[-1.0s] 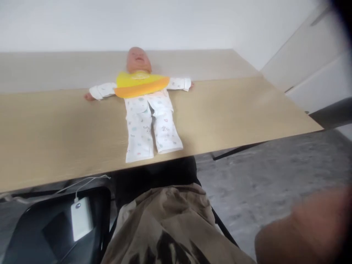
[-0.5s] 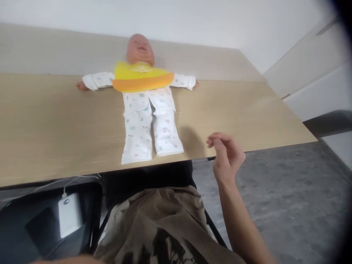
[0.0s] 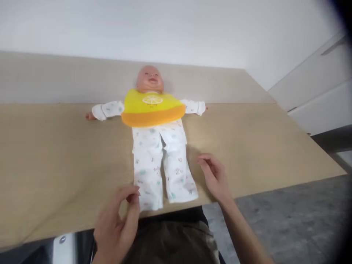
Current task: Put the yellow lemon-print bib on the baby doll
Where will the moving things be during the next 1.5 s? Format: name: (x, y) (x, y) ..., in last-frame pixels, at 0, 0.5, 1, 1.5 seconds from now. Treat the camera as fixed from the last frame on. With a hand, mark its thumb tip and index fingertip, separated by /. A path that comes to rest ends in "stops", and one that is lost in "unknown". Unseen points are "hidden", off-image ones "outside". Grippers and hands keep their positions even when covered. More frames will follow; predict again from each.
yellow lemon-print bib: (152, 108) (152, 108) (149, 114) (150, 116)
left hand: (133, 200)/(134, 195) (123, 123)/(121, 126) (125, 120)/(124, 120) (121, 83)/(123, 86)
right hand: (201, 161)/(198, 161) (187, 108)/(185, 114) (177, 112)/(177, 108) (163, 77)/(163, 84)

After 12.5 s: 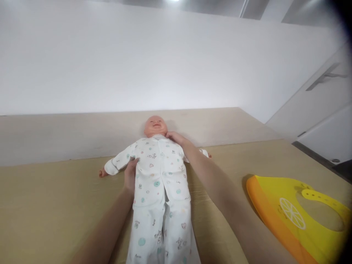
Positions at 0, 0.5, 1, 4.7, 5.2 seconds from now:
left hand: (142, 159)/(139, 162) (143, 160)/(143, 159) (144, 160)/(147, 157) unknown

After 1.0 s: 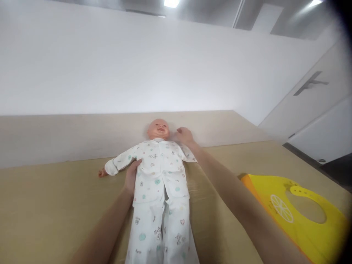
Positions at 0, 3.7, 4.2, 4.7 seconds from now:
baby doll in white pajamas: (161, 177) (162, 168) stops
right hand: (178, 134)/(177, 136) (227, 259)/(223, 246) outside/(238, 256) (263, 220)/(262, 209)

